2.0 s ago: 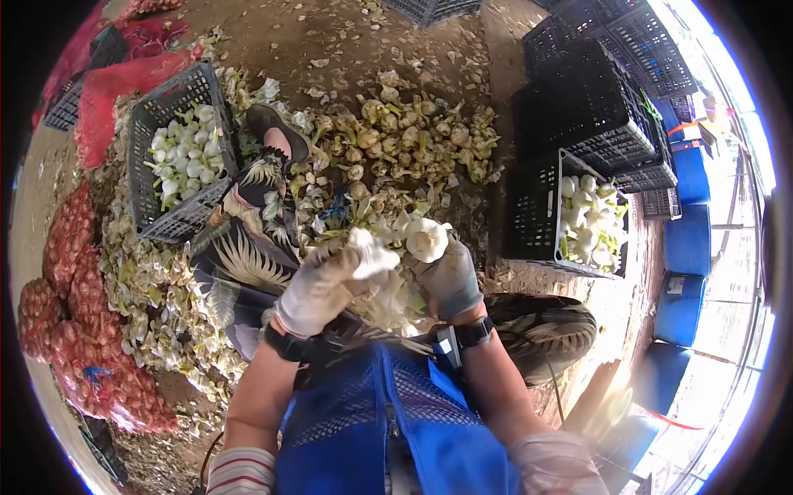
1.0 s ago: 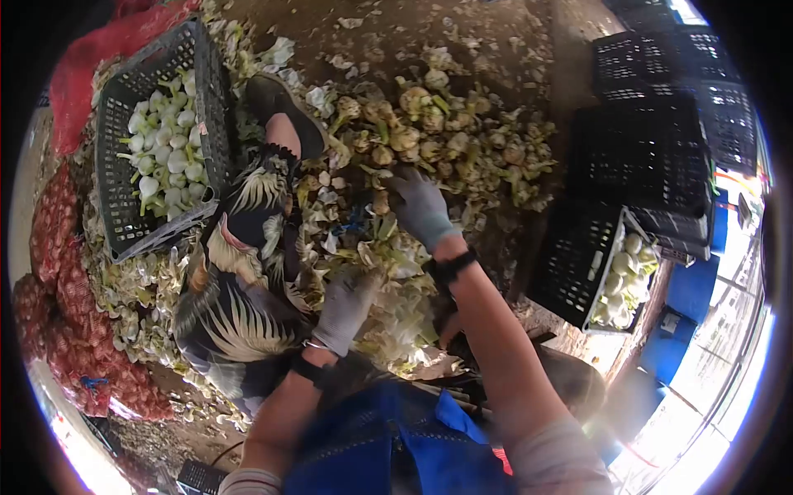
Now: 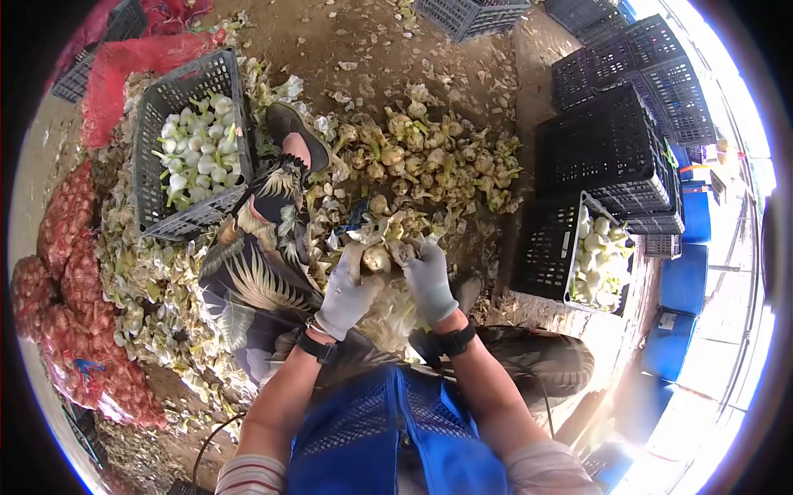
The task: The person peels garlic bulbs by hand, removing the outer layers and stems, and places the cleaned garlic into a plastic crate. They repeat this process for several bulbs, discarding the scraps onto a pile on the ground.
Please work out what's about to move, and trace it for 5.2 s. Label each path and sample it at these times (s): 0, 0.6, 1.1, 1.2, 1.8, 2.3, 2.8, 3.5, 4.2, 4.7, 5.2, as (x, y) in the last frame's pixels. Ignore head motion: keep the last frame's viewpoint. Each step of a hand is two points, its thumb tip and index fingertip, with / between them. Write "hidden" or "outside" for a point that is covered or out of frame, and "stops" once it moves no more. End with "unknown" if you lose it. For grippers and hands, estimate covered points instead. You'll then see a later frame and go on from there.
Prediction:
garlic bulb with green stem: (375, 259) (371, 273) (369, 293) (384, 315) (417, 275) (412, 270) (377, 269) (340, 251) hidden hidden hidden
garlic bulb with green stem: (378, 204) (378, 204) (378, 204) (378, 204) (378, 204) (378, 204) (378, 204) (378, 204) (378, 204) (367, 239) (368, 245)
left hand: (374, 276)/(377, 242) (364, 269)/(373, 249) (370, 285)/(380, 280) (377, 281)/(397, 298) (358, 277)/(364, 267) (378, 303)/(370, 287) (376, 271)/(380, 255) (340, 252)/(343, 242) (305, 198)/(320, 198) (363, 237)/(359, 199) (377, 272)/(366, 239)
right hand: (396, 251)/(390, 243) (409, 279)/(394, 258) (412, 291)/(390, 269) (417, 288)/(394, 266) (441, 272)/(437, 260) (440, 268)/(433, 258) (404, 255)/(394, 253) (366, 261)/(364, 263) (391, 208)/(397, 202) (383, 226)/(379, 218) (408, 254)/(397, 242)

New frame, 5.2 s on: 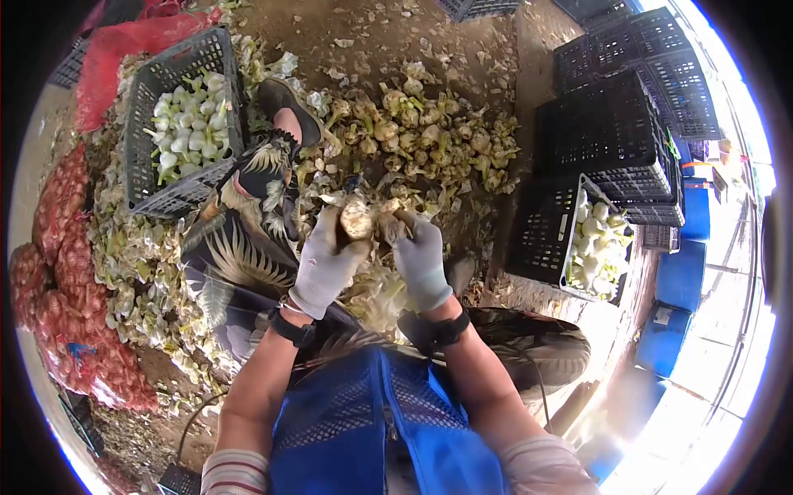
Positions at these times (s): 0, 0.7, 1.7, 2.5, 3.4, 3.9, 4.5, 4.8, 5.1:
garlic bulb with green stem: (357, 219) (364, 278) (396, 248) (379, 253) (401, 253) (283, 185) hidden hidden hidden
garlic bulb with green stem: hidden hidden hidden hidden hidden hidden (381, 205) (353, 205) (356, 228)
left hand: (363, 245)/(352, 210) (356, 267)/(370, 258) (350, 267)/(339, 243) (359, 262)/(370, 244) (399, 263)/(393, 264) (290, 176)/(303, 157) (360, 201)/(357, 200) (363, 214)/(359, 193) (363, 239)/(360, 213)
right hand: (396, 227)/(385, 215) (389, 256)/(378, 222) (418, 236)/(410, 230) (395, 259)/(401, 238) (434, 232)/(419, 222) (394, 200)/(386, 195) (386, 205)/(387, 186) (394, 210)/(393, 191) (392, 241)/(382, 225)

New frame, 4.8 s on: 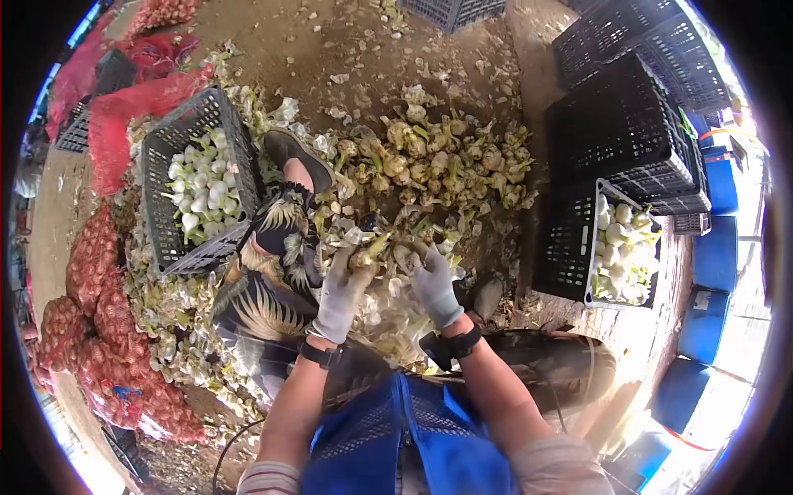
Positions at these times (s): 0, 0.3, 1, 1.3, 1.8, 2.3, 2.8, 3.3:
garlic bulb with green stem: (362, 260) (365, 284) (384, 322) (391, 303) (419, 289) (436, 290) (332, 255) hidden
left hand: (371, 268)/(367, 245) (371, 296)/(367, 269) (375, 297)/(406, 309) (369, 293)/(390, 285) (385, 320)/(367, 318) (374, 292)/(367, 282) (334, 259)/(331, 235) (379, 267)/(369, 252)
right hand: (404, 257)/(402, 237) (402, 291)/(390, 276) (404, 297)/(400, 261) (399, 312)/(398, 291) (442, 278)/(438, 265) (450, 284)/(432, 272) (409, 276)/(404, 271) (427, 210)/(430, 191)

